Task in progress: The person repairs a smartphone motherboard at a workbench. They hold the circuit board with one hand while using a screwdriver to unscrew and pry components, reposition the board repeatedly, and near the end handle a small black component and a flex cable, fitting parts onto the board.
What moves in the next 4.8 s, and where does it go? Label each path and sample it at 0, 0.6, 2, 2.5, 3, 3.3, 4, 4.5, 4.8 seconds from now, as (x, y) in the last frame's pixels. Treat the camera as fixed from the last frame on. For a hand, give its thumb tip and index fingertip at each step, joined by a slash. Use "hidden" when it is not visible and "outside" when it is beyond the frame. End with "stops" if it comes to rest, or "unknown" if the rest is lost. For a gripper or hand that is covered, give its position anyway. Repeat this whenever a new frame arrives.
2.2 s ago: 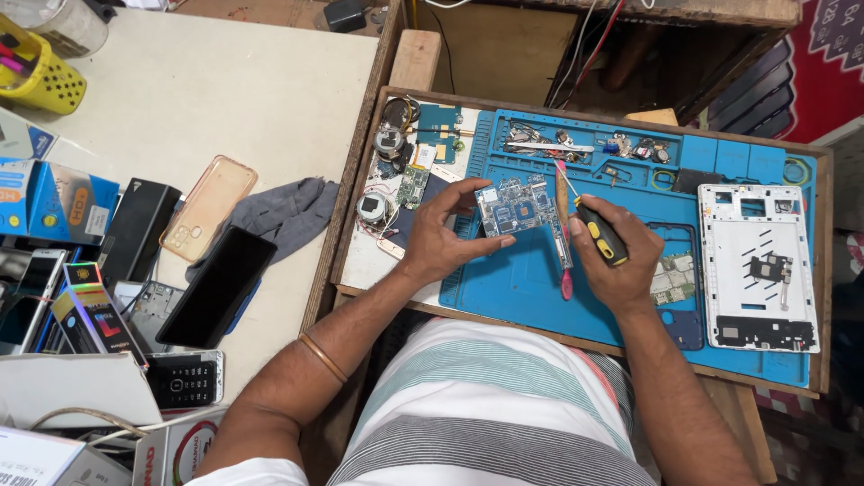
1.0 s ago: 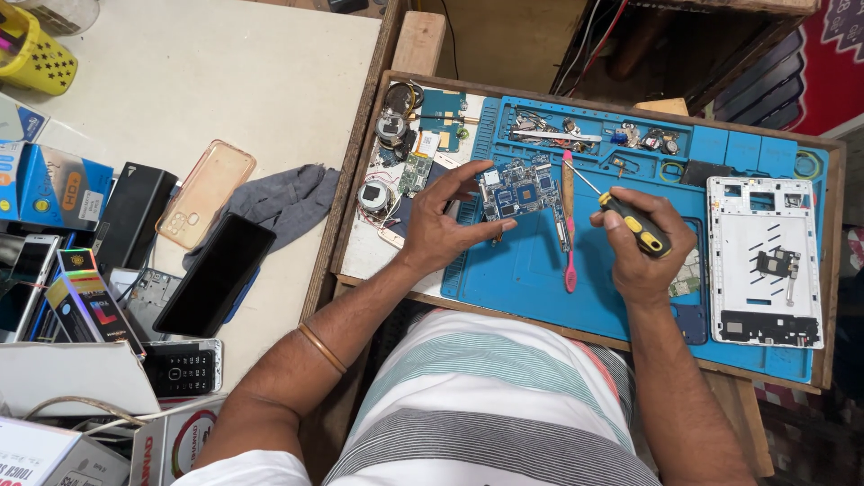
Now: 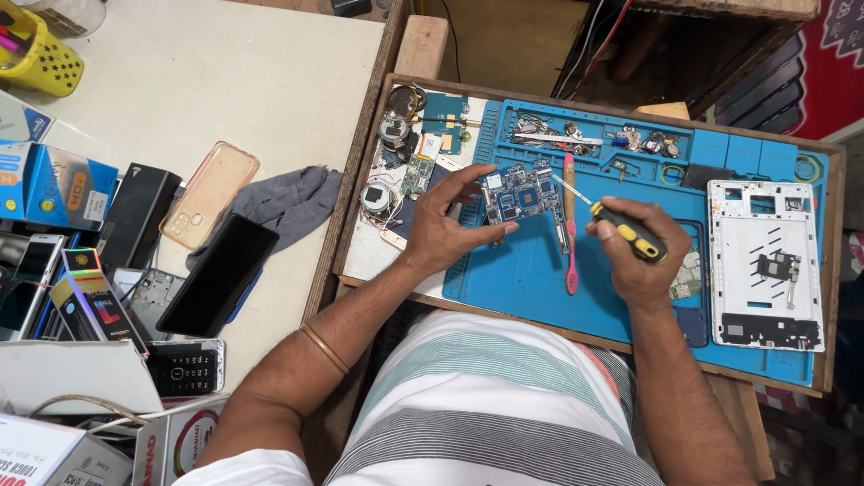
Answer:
blue L-shaped motherboard: (521, 193) (521, 195) (529, 208) (504, 181) (404, 111) (433, 128) (469, 161) (469, 181) (486, 191)
black and yellow screwdriver: (622, 228) (626, 222) (587, 259) (651, 226) (581, 226) (504, 212) (606, 193) (626, 200) (630, 201)
narrow teal circuit board with black shield: hidden hidden hidden (505, 204) (505, 204) (505, 204) (563, 186) (561, 199) (553, 202)
left hand: (511, 235)/(495, 170) (509, 235)/(494, 171) (520, 254)/(509, 182) (500, 220)/(473, 163) (403, 153)/(419, 144) (424, 159)/(394, 129) (457, 183)/(438, 153) (456, 175)/(459, 180) (489, 216)/(467, 177)
right hand: (604, 224)/(605, 203) (606, 216)/(610, 198) (563, 260)/(565, 236) (630, 219)/(636, 202) (547, 234)/(561, 211) (471, 243)/(492, 200) (573, 210)/(591, 178) (582, 218)/(612, 179) (587, 221)/(618, 181)

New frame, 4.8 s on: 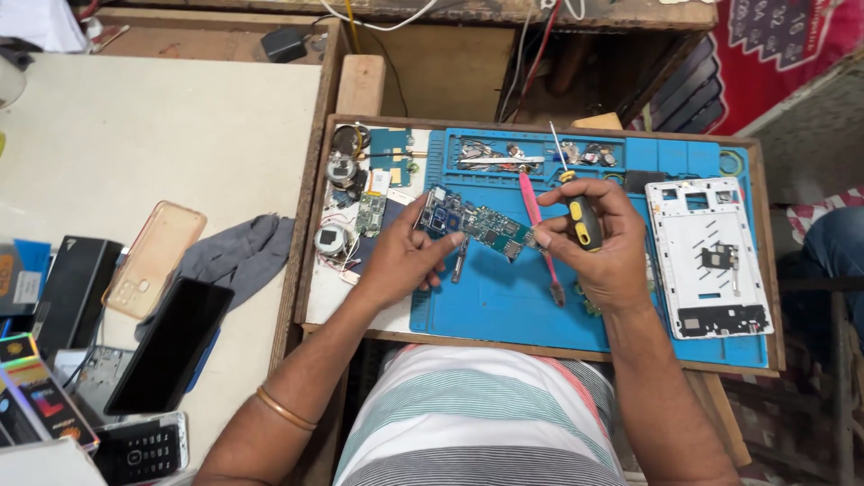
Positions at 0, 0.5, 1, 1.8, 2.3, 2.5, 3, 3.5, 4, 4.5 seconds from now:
blue L-shaped motherboard: (443, 216) (435, 216) (426, 210) (437, 210) stops
black and yellow screwdriver: (579, 211) (542, 219) (526, 229) (540, 221) (538, 221) (537, 224) (527, 229) (534, 224) (533, 225) (547, 218)
narrow teal circuit board with black shield: (497, 231) (464, 235) (453, 233) (486, 246) (480, 238) (478, 241) (473, 245) (474, 237) (472, 238) (481, 225)
left hand: (451, 239)/(425, 202) (470, 250)/(476, 233) (451, 230)/(461, 220) (487, 280)/(490, 246) (467, 248)/(475, 226) (473, 254)/(476, 227) (473, 253)/(476, 232) (467, 248)/(468, 213) (464, 244)/(462, 209) (457, 237)/(456, 200)
right hand: (542, 235)/(565, 193) (509, 237)/(529, 198) (495, 249)/(509, 213) (507, 241)/(525, 203) (510, 238)/(522, 202) (506, 241)/(520, 205) (498, 251)/(509, 212) (504, 242)/(517, 206) (503, 241)/(517, 206) (510, 233)/(531, 198)

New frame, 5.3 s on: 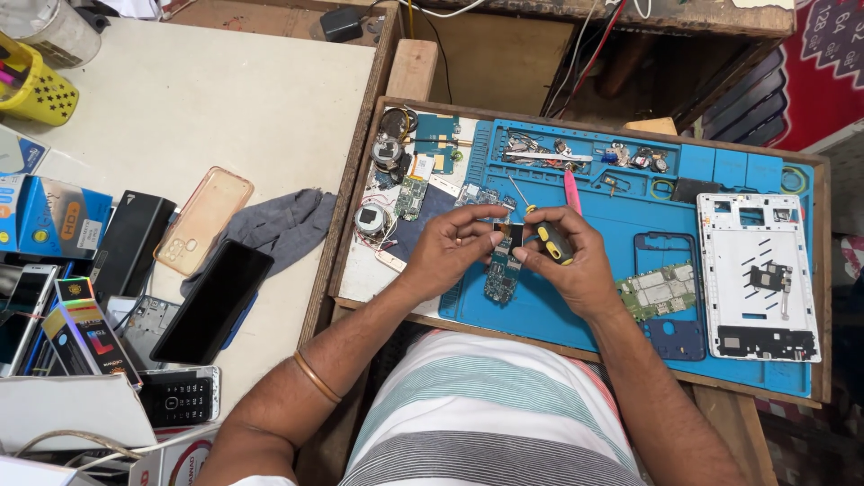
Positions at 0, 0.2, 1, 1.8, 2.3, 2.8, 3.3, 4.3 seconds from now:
narrow teal circuit board with black shield: (505, 263) (503, 254) (513, 250) stops
left hand: (497, 238)/(505, 211) (491, 229)/(498, 207) (492, 229)/(497, 224) (491, 230)/(501, 223) (494, 230)/(497, 228) (491, 229)/(498, 219) (486, 222)/(496, 220) (494, 236)/(501, 223)

